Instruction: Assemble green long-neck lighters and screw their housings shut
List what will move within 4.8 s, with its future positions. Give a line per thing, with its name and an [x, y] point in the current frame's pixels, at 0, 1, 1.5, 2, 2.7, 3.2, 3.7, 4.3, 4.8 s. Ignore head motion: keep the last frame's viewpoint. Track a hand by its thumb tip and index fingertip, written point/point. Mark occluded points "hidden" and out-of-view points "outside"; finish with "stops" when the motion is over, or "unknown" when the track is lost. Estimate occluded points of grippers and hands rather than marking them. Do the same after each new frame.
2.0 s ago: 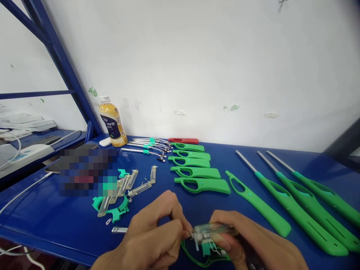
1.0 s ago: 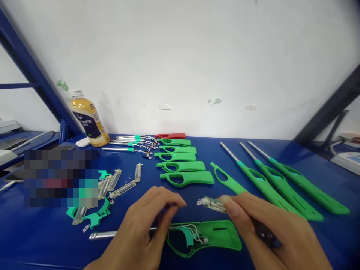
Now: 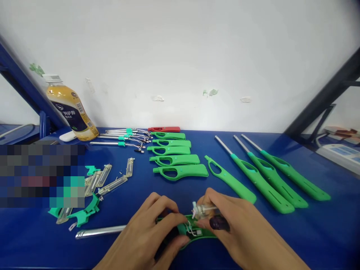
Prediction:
clear lighter fuel tank: [204, 211] [199, 222] [198, 220] [196, 239] [194, 239] [190, 245] [208, 236] [203, 214] [201, 213]
green long-neck lighter body with metal tube: [191, 229] [183, 231] [182, 230] [182, 227] [181, 227] [181, 225] [184, 233] stops
screwdriver with dark purple and red handle: [219, 223] [214, 227] [212, 224] [212, 242] [210, 243] [207, 249] [225, 247] [228, 228] [226, 228]
left hand: [178, 229]/[189, 224] [177, 232]/[187, 227] [178, 231]/[187, 223] [170, 232]/[190, 215] [185, 227]/[194, 201] [173, 226]/[189, 205] [175, 217]/[185, 226] [179, 215]/[190, 219] [179, 216]/[190, 222]
right hand: [210, 219]/[207, 222] [221, 227]/[200, 227] [211, 217]/[202, 226] [213, 224]/[201, 235] [211, 221]/[202, 234] [209, 217]/[196, 237] [214, 226]/[208, 235] [200, 207]/[216, 224] [198, 211]/[213, 228]

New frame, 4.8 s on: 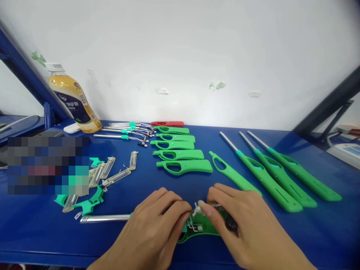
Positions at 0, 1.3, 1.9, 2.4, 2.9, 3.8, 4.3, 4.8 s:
clear lighter fuel tank: [206, 208] [204, 210] [203, 211] [210, 211] [214, 212] [208, 218] [216, 219] [216, 219]
green long-neck lighter body with metal tube: [190, 227] [187, 227] [186, 228] [190, 225] [193, 225] [196, 224] [197, 223] [195, 225]
screwdriver with dark purple and red handle: [231, 224] [243, 237] [240, 237] [248, 235] [247, 224] [242, 231] [253, 193] hidden
left hand: [183, 210]/[194, 216] [180, 206]/[191, 214] [179, 208]/[190, 214] [186, 219]/[193, 214] [195, 232]/[193, 215] [197, 234]/[197, 228] [194, 231]/[198, 225] [172, 215]/[192, 203]
right hand: [202, 205]/[217, 223] [220, 212]/[198, 202] [211, 213]/[196, 207] [217, 214]/[201, 206] [222, 209]/[210, 209] [225, 215]/[206, 220] [236, 179]/[234, 169] unknown

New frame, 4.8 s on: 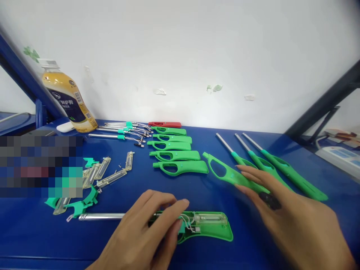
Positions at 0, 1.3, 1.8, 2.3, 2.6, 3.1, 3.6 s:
green long-neck lighter body with metal tube: [190, 227] [190, 227] [190, 227] [178, 232] [181, 231] [179, 231] [179, 234]
green lighter housing cover: hidden [204, 209] [192, 213] [187, 225] [190, 224] [188, 226] [189, 228]
screwdriver with dark purple and red handle: hidden [261, 252] [246, 250] [233, 249] [230, 247] [231, 244] [228, 243]
left hand: [168, 216]/[187, 204] [156, 214]/[185, 194] [138, 205]/[159, 191] [148, 216]/[162, 212] [147, 212]/[160, 216] [142, 228]/[152, 197] [142, 222]/[156, 207]

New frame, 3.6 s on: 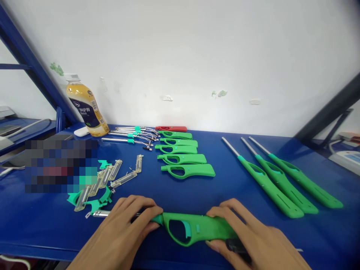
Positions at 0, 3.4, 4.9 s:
green long-neck lighter body with metal tube: [189, 232] [220, 212] [213, 205]
screwdriver with dark purple and red handle: [236, 246] [325, 216] [322, 225]
left hand: [153, 220]/[165, 207] [201, 205]/[220, 213] unknown
right hand: [214, 234]/[206, 215] [346, 195]/[317, 209] [307, 205]/[304, 202]

